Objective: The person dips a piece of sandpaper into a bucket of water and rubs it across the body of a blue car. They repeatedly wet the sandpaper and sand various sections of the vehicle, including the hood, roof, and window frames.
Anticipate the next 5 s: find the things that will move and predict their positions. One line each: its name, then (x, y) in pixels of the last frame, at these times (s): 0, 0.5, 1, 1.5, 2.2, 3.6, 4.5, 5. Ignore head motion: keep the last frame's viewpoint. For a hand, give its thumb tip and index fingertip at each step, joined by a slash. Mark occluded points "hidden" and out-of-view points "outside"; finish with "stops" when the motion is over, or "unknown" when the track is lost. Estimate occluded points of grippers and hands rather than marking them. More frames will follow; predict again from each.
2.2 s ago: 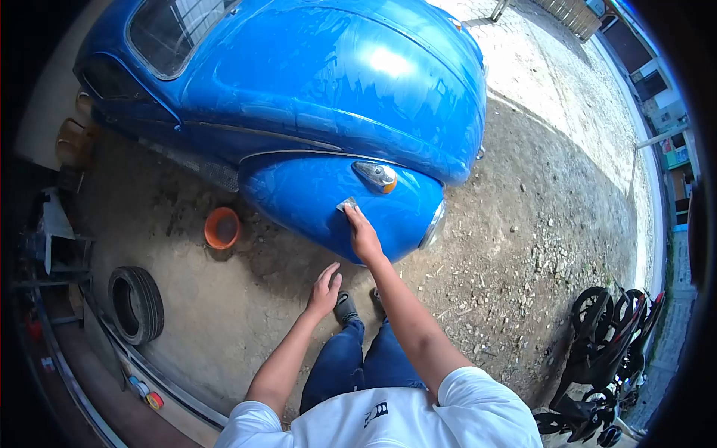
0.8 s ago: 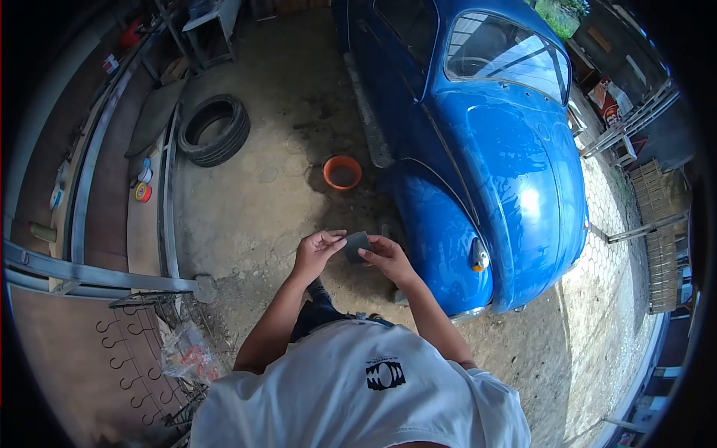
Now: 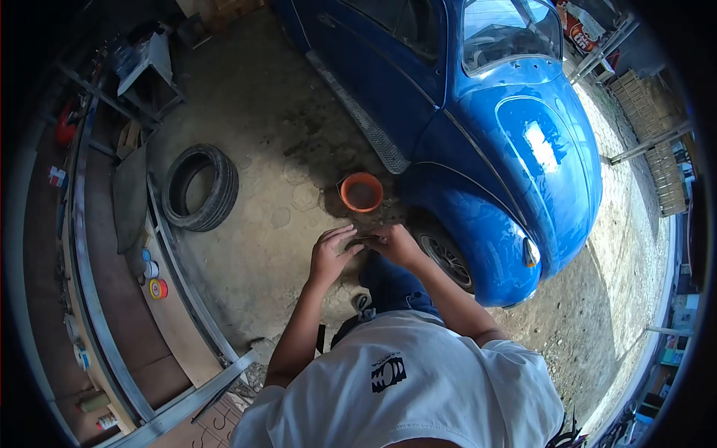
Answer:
dark gray sandpaper piece: (363, 239) (337, 157) (360, 190) (364, 184) (371, 175) (514, 210) (524, 222) (513, 213)
left hand: (359, 245)/(355, 234) (329, 163)/(330, 159) (338, 170)/(338, 171) (348, 185)/(350, 186) (375, 168)/(373, 172) (517, 187)/(528, 195) stops
right hand: (370, 244)/(367, 238) (337, 157)/(332, 147) (362, 191)/(364, 188) (357, 201)/(359, 199) (389, 178)/(378, 172) (515, 196)/(517, 211) (532, 209)/(526, 225) (518, 197)/(516, 214)

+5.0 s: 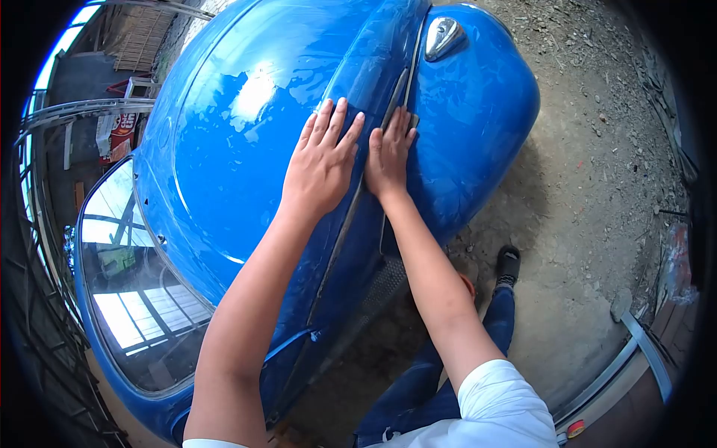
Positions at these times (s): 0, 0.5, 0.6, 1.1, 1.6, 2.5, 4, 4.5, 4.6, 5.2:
dark gray sandpaper piece: (408, 120) (366, 233) (379, 201) hidden hidden (307, 175) (315, 301) (363, 178) (351, 197) hidden
left hand: (355, 145)/(361, 114) (328, 198)/(317, 169) (319, 243)/(307, 220) (318, 314)/(300, 301) (323, 306)/(301, 298) (318, 282)/(290, 290) (407, 343)/(396, 336) (414, 298)/(404, 292) (414, 288)/(405, 281) (421, 289)/(415, 286)
right hand: (373, 130)/(399, 108) (344, 274)/(361, 229) (363, 230)/(377, 187) (346, 242)/(366, 195) (376, 212)/(380, 197) (308, 240)/(298, 182) (340, 302)/(308, 304) (389, 192)/(355, 182) (383, 213)/(349, 205) (402, 248)/(373, 255)

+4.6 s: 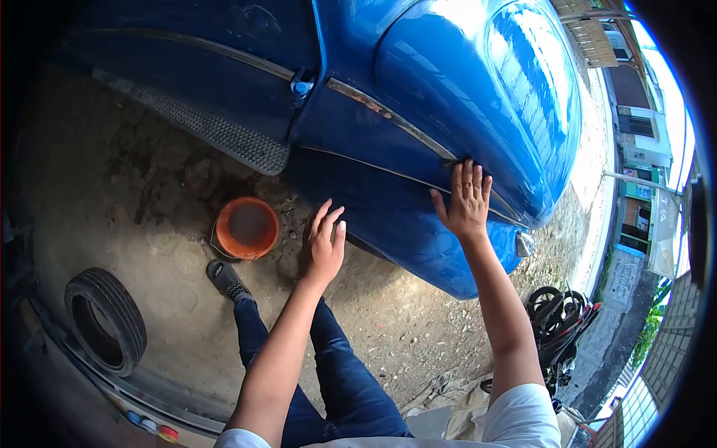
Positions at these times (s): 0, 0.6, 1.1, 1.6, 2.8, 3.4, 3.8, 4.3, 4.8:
dark gray sandpaper piece: (463, 167) hidden hidden (303, 142) (300, 151) (339, 150) (341, 135) (339, 106) (312, 126)
left hand: (343, 224)/(342, 209) (317, 222)/(313, 211) (308, 237)/(306, 226) (287, 212)/(280, 202) (279, 220)/(279, 211) (295, 226)/(297, 215) (322, 219)/(325, 208) (313, 205)/(316, 193) (255, 214)/(262, 202)
right hand: (433, 190)/(455, 162) (377, 199)/(368, 164) (319, 168)/(309, 149) (319, 147)/(308, 142) (315, 181)/(306, 151) (346, 185)/(344, 156) (341, 175)/(340, 144) (317, 156)/(333, 114) (281, 154)/(305, 126)

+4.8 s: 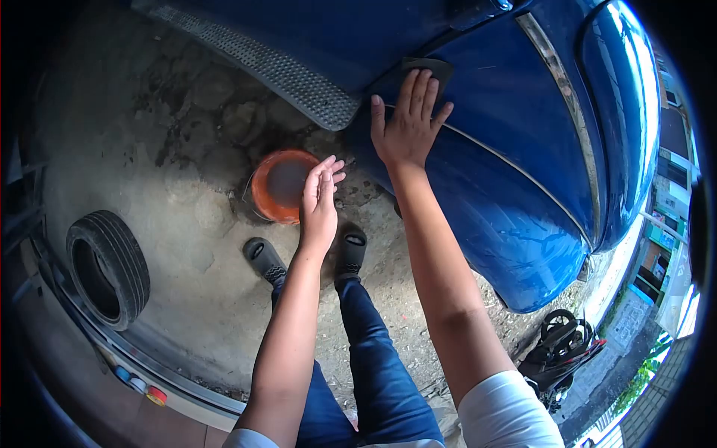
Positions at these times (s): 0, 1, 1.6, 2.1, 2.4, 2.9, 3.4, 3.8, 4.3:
dark gray sandpaper piece: (426, 74) (388, 86) (425, 83) (431, 85) (432, 89) (307, 194) (296, 191) (293, 194) (289, 198)
left hand: (325, 169)/(334, 156) (265, 173)/(276, 166) (297, 145)/(305, 136) (279, 169)/(289, 160) (286, 168)/(295, 159) (273, 198)/(278, 194) (291, 188)/(289, 184) (292, 193)/(287, 191) (285, 201)/(283, 197)
right hand: (375, 98)/(415, 72) (439, 105)/(406, 71) (449, 98)/(442, 89) (460, 98)/(446, 91) (451, 96)/(443, 90) (303, 203)/(308, 198) (296, 186)/(301, 183) (302, 185)/(306, 175) (297, 192)/(302, 185)

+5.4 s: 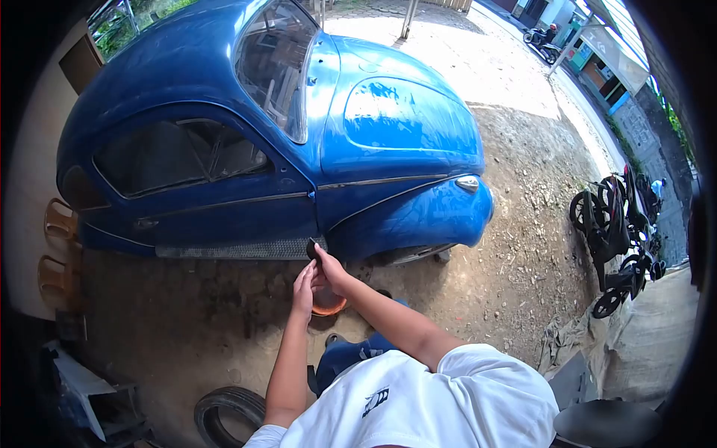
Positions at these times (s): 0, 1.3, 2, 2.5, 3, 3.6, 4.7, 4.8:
dark gray sandpaper piece: (313, 249) (300, 113) (307, 92) (322, 92) (314, 90) (286, 152) (262, 128) (245, 119)
left hand: (308, 267)/(313, 260) (263, 105)/(258, 93) (261, 108)/(260, 101) (261, 109)/(260, 102) (260, 110)/(261, 104) (262, 110)/(263, 105) (216, 61)/(203, 57) (216, 61)/(204, 58)
right hand: (317, 245)/(307, 266) (291, 121)/(303, 108) (303, 99)/(306, 88) (318, 98)/(323, 87) (308, 96)/(315, 85) (277, 161)/(293, 146) (242, 139)/(270, 120) (229, 132)/(251, 109)

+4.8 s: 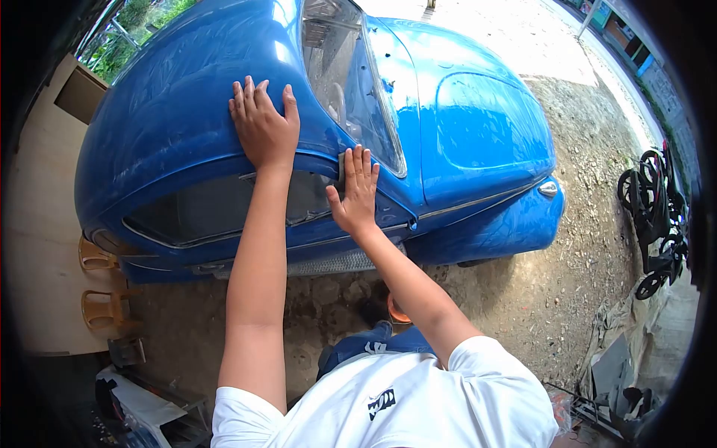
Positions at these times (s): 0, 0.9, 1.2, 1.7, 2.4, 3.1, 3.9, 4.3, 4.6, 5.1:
dark gray sandpaper piece: (347, 166) (372, 187) (336, 152) (369, 171) (351, 164) (295, 118) (282, 47) (245, 90) (332, 157) (371, 184)
left hand: (288, 87)/(263, 81) (280, 86)/(253, 83) (270, 88)/(251, 84) (260, 93)/(249, 85) (261, 104)/(255, 93) (248, 124)/(239, 101) (233, 141)/(221, 110) (232, 145)/(225, 115) (231, 143)/(228, 112) (249, 124)/(249, 105)
right hand: (327, 186)/(352, 150) (356, 206)/(373, 172) (331, 181)/(327, 138) (359, 197)/(357, 160) (342, 184)/(342, 151) (296, 137)/(293, 106) (275, 56)/(287, 37) (253, 109)/(242, 84) (329, 177)/(319, 145) (368, 192)/(369, 169)

